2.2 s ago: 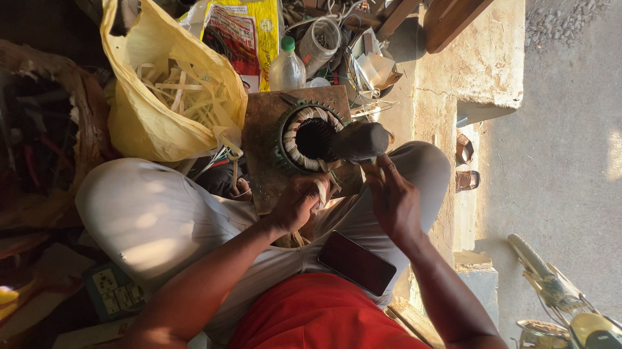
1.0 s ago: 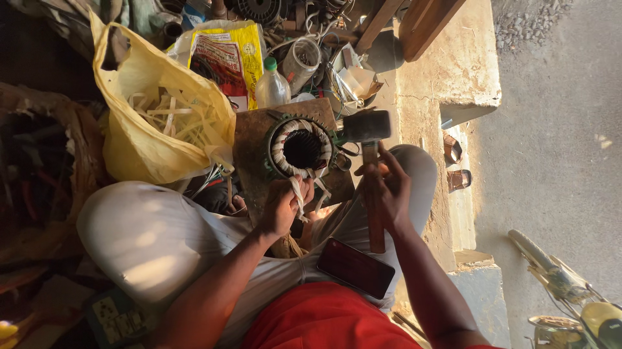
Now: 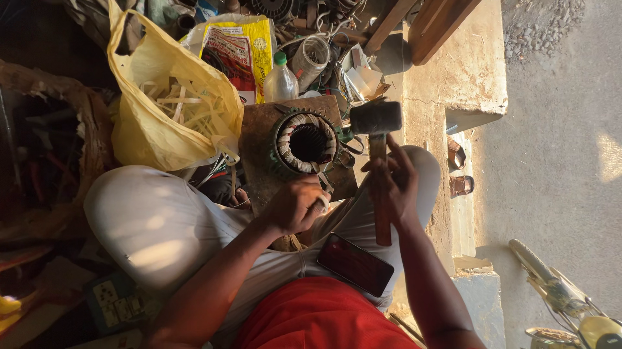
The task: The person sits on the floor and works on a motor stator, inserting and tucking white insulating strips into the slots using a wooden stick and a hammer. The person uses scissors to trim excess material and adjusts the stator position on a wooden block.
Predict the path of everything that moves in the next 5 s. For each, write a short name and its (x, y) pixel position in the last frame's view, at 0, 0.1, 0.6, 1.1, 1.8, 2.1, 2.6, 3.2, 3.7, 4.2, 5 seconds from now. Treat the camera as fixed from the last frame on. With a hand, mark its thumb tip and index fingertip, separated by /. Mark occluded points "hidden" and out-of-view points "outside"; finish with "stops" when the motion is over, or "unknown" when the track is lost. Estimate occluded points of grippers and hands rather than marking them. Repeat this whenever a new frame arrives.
black rubber mallet with wooden handle: (377, 141) (394, 118) (370, 89) (337, 77) (362, 153) (367, 133) (323, 136) (436, 156) hidden hidden hidden
white insulating tape strip: (323, 200) (319, 196) (309, 194) (308, 190) (301, 187) (301, 186) (300, 183) (325, 216) (363, 172) (365, 232) (342, 215)
left hand: (327, 200)/(320, 204) (322, 198)/(317, 204) (312, 185)/(306, 200) (311, 183)/(304, 200) (301, 177)/(293, 200) (298, 176)/(298, 198) (301, 173)/(298, 195) (333, 217)/(325, 219) (368, 173)/(355, 200) (380, 233)/(371, 236) (329, 206)/(342, 201)
right hand: (379, 161)/(389, 134) (396, 142)/(407, 117) (378, 110)/(380, 86) (358, 99)/(348, 76) (377, 187)/(381, 160) (382, 167)/(385, 137) (348, 133)/(319, 128) (431, 187)/(449, 173) (379, 218)/(380, 220) (365, 259)/(360, 233) (362, 201)/(378, 190)

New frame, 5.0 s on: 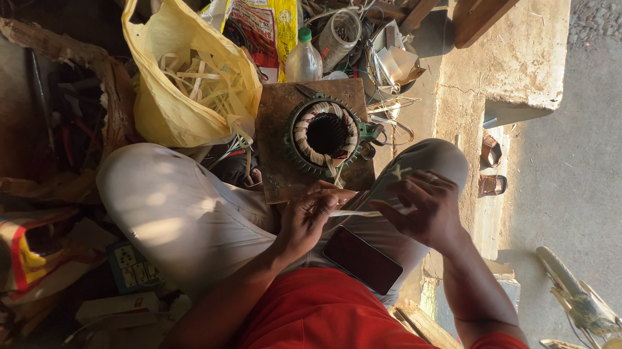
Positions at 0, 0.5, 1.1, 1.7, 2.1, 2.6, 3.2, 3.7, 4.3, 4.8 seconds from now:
white insulating tape strip: (348, 212) (353, 183) (357, 191) (374, 193) (382, 195) (344, 191) (355, 189) (355, 192) (352, 187) (350, 186)
left hand: (335, 201)/(349, 197) (336, 198)/(352, 189) (316, 195)/(334, 195) (376, 194)/(389, 200) (389, 211)/(379, 205) (354, 208)/(342, 207) (371, 207)/(368, 207) (371, 217)/(372, 216) (368, 213)/(370, 213) (367, 210)/(370, 210)
right hand: (370, 199)/(388, 190) (352, 230)/(351, 209) (373, 196)/(364, 190) (358, 137)/(348, 131) (358, 142)/(348, 139) (343, 142)/(339, 134) (351, 144)/(337, 133) (342, 139)/(346, 138) (338, 138)/(324, 130) (344, 136)/(327, 123)

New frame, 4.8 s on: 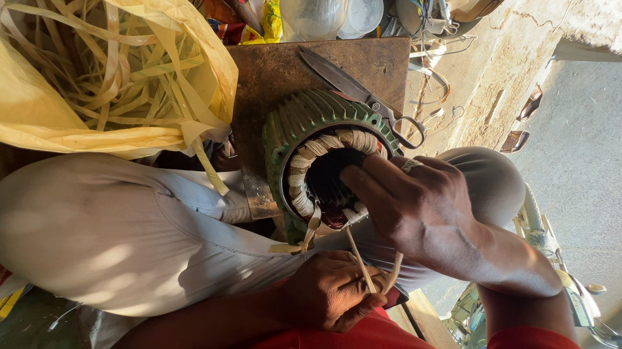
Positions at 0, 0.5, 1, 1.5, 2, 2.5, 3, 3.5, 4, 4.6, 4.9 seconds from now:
white insulating tape strip: (369, 281) (370, 281) (371, 281) (370, 281) (367, 279) (368, 284) (363, 286) (362, 283) (362, 283) (363, 270) (339, 244)
left hand: (383, 304)/(384, 289) (384, 303)/(382, 291) (381, 304)/(383, 289) (379, 304)/(382, 292) (378, 304)/(383, 292) (378, 297)/(384, 276) (370, 301)/(376, 288) (370, 302)/(381, 287) (371, 302)/(376, 287) (375, 324)/(377, 252) (318, 309)/(325, 249)
right hand: (374, 193)/(351, 168) (378, 196)/(361, 172) (371, 196)/(366, 188) (383, 199)/(372, 186) (360, 223)/(368, 212) (364, 182)/(364, 177) (362, 193)/(364, 188) (364, 201)/(361, 193) (361, 211)/(354, 207) (363, 201)/(359, 200) (360, 210)/(355, 205)

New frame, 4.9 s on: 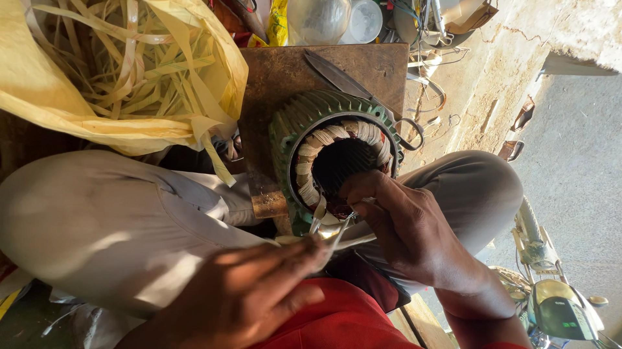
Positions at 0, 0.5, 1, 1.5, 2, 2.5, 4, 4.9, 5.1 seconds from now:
white insulating tape strip: (338, 237) (366, 206) (378, 181) (363, 196) (363, 197) (344, 194) (330, 229) (372, 256) (362, 257)
green motor stator: (336, 160) (336, 160) (337, 143) (339, 143) (340, 147) (334, 143) (332, 151) stops
left hand: (317, 301)/(325, 239) (330, 218)/(337, 168) (345, 234)/(352, 174) (355, 241)/(348, 188) (355, 235)/(341, 193) (338, 251)/(316, 200) (318, 251)/(300, 244) (385, 306)/(371, 296) (386, 316)/(370, 301)
right hand: (359, 205)/(354, 200) (403, 195)/(387, 188) (397, 177)/(393, 168) (376, 186)/(373, 173) (381, 184)/(377, 175) (351, 190)/(350, 184) (338, 155)/(337, 162) (339, 148)/(333, 146) (336, 155)/(330, 152)

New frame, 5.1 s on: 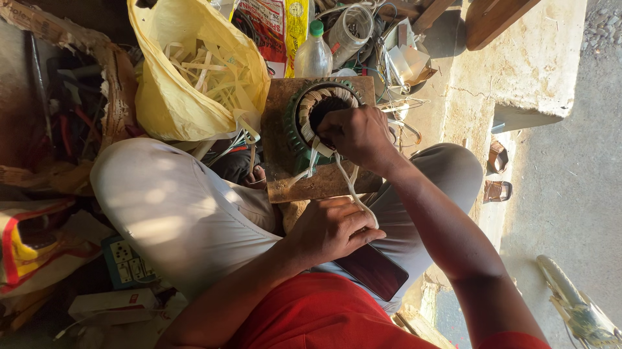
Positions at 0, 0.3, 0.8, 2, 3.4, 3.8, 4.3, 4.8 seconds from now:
white insulating tape strip: (356, 196) (357, 194) (361, 183) (337, 170) (345, 138) (345, 130) (340, 123) (348, 129)
left hand: (383, 239)/(368, 229) (383, 240)/(369, 230) (338, 186)/(337, 170) (327, 169)/(320, 164) (344, 159)/(331, 138) (343, 157)/(329, 130) (333, 144)/(319, 117) (339, 154)/(331, 118)
right hand: (325, 128)/(322, 127) (325, 135)/(321, 132) (335, 128)/(327, 134) (337, 138)/(322, 116) (343, 141)/(344, 123) (348, 134)/(361, 91) (340, 154)/(344, 126) (346, 157)/(344, 139)

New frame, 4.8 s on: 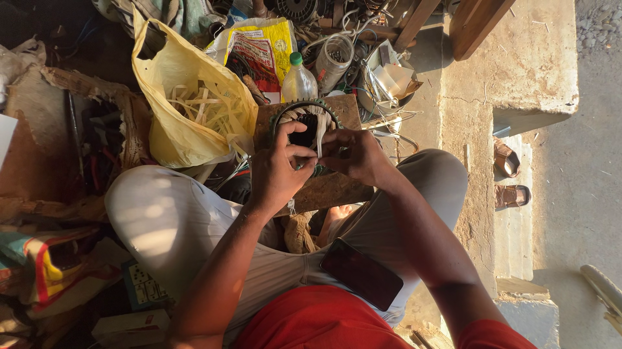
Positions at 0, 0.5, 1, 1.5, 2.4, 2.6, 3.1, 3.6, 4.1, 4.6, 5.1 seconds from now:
white insulating tape strip: (320, 138) (322, 137) (316, 145) (315, 148) (315, 147) (315, 146) (309, 139) (302, 133) (315, 159) (312, 210) (283, 254)
green motor stator: (304, 133) (302, 133) (303, 133) (303, 133) (303, 133) (303, 133) (303, 133) (303, 133) (313, 142) (317, 148) (308, 151)
left hand: (314, 161)/(301, 129) (314, 159)/(298, 125) (317, 171)/(308, 133) (320, 178)/(308, 147) (310, 174)/(305, 165) (316, 175)/(306, 168) (309, 167)/(296, 165) (308, 170)/(302, 167) (315, 167)/(305, 159) (319, 169)/(309, 162) (301, 228)/(305, 214)
right hand: (322, 164)/(320, 147) (324, 161)/(325, 157) (323, 168)/(323, 165) (327, 169)/(320, 161) (322, 163)/(325, 160) (321, 164)/(325, 161) (317, 154)/(313, 133) (309, 142)/(305, 144) (317, 179)/(327, 183) (304, 241)/(320, 256) outside/(280, 325)

